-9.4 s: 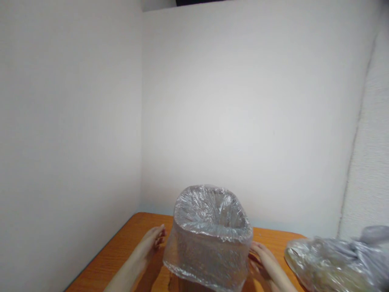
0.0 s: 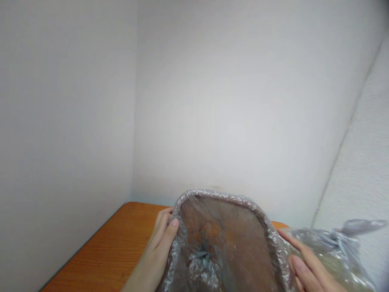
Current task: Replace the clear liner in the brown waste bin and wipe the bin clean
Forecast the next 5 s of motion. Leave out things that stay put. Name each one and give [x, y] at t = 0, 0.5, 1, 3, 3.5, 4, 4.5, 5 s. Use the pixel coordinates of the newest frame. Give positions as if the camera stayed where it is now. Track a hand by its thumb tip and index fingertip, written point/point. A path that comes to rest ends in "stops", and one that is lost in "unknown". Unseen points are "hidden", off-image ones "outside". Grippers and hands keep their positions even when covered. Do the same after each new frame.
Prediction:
clear plastic bin liner: [225, 247] [220, 245] [220, 251] [226, 244] [225, 266] [228, 262] [218, 230] [217, 223]
brown waste bin: [225, 255] [220, 253] [218, 263] [227, 262] [227, 272] [228, 266] [218, 242] [216, 242]
left hand: [176, 216]/[182, 211] [167, 251]/[165, 224] [157, 240]/[163, 229] [189, 224]/[184, 236] [189, 225]/[185, 237] [189, 216]/[186, 228] [194, 189]/[192, 195] unknown

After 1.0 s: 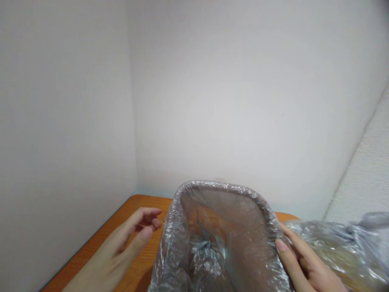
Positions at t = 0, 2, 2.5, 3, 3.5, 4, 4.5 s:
clear plastic bin liner: [220, 243] [225, 237] [221, 261] [225, 257] [219, 222] [218, 216] [216, 210]
brown waste bin: [220, 253] [227, 255] [226, 265] [227, 259] [218, 235] [217, 234] [215, 234]
left hand: [152, 233]/[161, 221] [185, 217]/[181, 229] [184, 218]/[182, 229] [184, 209]/[183, 220] [194, 181]/[192, 187] unknown
right hand: [276, 246]/[268, 221] [203, 284]/[199, 288] unknown

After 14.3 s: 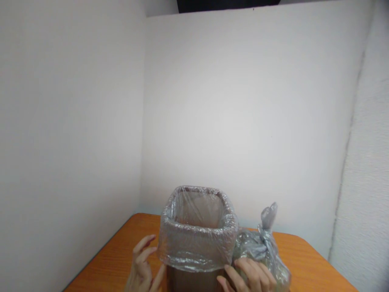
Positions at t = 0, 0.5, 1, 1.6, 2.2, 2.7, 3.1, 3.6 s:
clear plastic bin liner: [198, 228] [198, 224] [197, 216] [198, 206] [197, 206] [198, 207] [195, 194] hidden
left hand: [159, 264]/[157, 252] [160, 239]/[161, 241] [160, 214]/[155, 221] [181, 176]/[174, 181] [182, 182]/[180, 191] unknown

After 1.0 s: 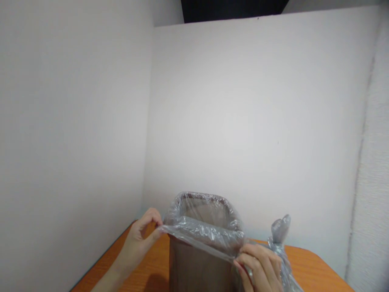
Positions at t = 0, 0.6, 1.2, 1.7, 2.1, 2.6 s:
clear plastic bin liner: [203, 227] [204, 216] [202, 214] [202, 215] [200, 201] hidden
left hand: [165, 225]/[160, 232] [187, 183]/[180, 188] [186, 188]/[184, 198] unknown
right hand: [242, 262]/[238, 262] [224, 233]/[226, 234] [221, 189]/[220, 199] [223, 192]/[224, 195] [235, 164]/[233, 159] [218, 208]/[224, 186]

